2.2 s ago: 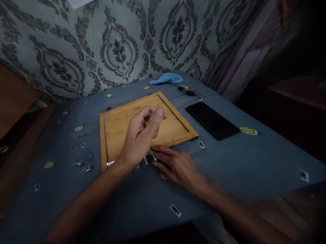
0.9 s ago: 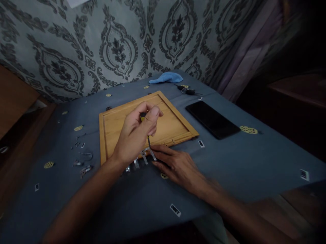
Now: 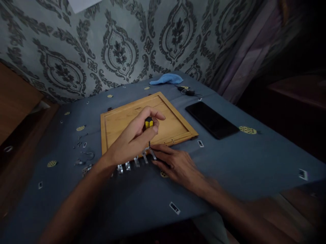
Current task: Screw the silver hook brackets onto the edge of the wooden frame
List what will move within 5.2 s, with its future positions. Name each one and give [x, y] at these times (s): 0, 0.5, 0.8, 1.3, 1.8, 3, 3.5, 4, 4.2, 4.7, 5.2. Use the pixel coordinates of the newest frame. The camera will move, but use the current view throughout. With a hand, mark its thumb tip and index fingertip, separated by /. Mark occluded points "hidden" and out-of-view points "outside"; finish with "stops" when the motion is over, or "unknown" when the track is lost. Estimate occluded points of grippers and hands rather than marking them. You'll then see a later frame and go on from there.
yellow and black screwdriver: [149, 130] [149, 131] [149, 133] [147, 131] [148, 129] [144, 131] [143, 130] [148, 129] [143, 128] [145, 129] [145, 130]
left hand: [159, 125]/[164, 120] [159, 130]/[157, 128] [156, 134]/[159, 127] [154, 133]/[154, 121] [154, 132]/[159, 119] [148, 134]/[158, 124] [152, 129]/[148, 125] [155, 130]/[162, 116] [161, 114]/[155, 116] [155, 122]/[144, 124] [146, 124]/[146, 124]

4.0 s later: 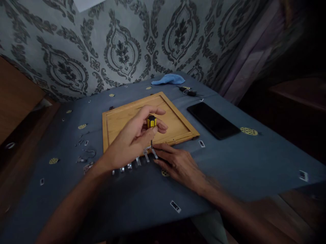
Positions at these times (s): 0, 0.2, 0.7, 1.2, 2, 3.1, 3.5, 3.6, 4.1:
left hand: [159, 129]/[165, 116] [165, 113]/[158, 116] [158, 121]/[147, 123] [149, 123]/[149, 123] [147, 124]/[147, 126] [154, 126]/[147, 130] [149, 129]/[151, 127] [150, 127]/[150, 126] [150, 128]/[153, 129]

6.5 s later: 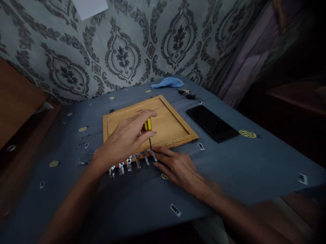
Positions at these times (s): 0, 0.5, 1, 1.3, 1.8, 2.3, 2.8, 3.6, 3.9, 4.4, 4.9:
yellow and black screwdriver: [149, 130] [145, 129] [149, 132] [151, 133] [148, 133] [146, 128] [142, 128] [150, 135] [151, 136] [146, 134] [145, 134]
left hand: [152, 130]/[157, 116] [148, 130]/[154, 117] [153, 134]/[159, 122] [156, 135]/[161, 124] [153, 129]/[163, 122] [164, 101]/[155, 116] [159, 96]/[157, 111] [173, 110]/[168, 123] [172, 113]/[171, 122] [162, 104]/[161, 116] [155, 107]/[156, 116]

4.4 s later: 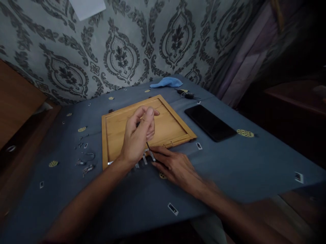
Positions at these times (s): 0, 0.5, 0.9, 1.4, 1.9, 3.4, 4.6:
left hand: [158, 104]/[158, 116] [151, 107]/[153, 116] [171, 102]/[168, 119] [145, 101]/[149, 115] [147, 104]/[151, 117] [173, 104]/[167, 123] [152, 107]/[158, 120]

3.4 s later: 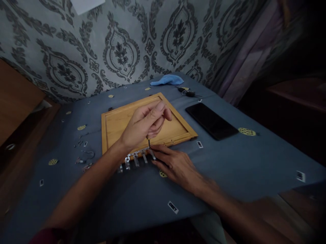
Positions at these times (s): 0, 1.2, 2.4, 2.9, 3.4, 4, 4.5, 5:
left hand: [175, 101]/[168, 121] [153, 104]/[159, 118] [158, 90]/[159, 112] [150, 99]/[154, 117] [154, 104]/[157, 120] [155, 109]/[157, 111] [165, 97]/[160, 111] [154, 93]/[156, 111]

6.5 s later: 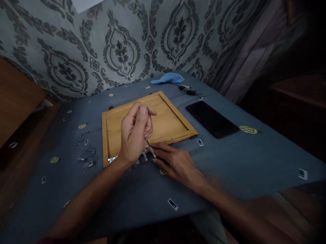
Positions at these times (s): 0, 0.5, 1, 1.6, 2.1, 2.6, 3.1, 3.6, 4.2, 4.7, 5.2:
yellow and black screwdriver: [143, 133] [144, 133] [147, 130] [148, 130] [134, 133] [138, 134] [142, 134] [144, 135] [146, 130] [149, 131] [140, 127]
left hand: [151, 102]/[154, 116] [154, 106]/[157, 110] [167, 100]/[161, 114] [178, 107]/[171, 123] [153, 104]/[152, 123] [157, 111]/[160, 127] [160, 112]/[163, 125] [163, 114]/[166, 125] [172, 103]/[166, 118] [185, 111]/[176, 126] [157, 102]/[155, 111]

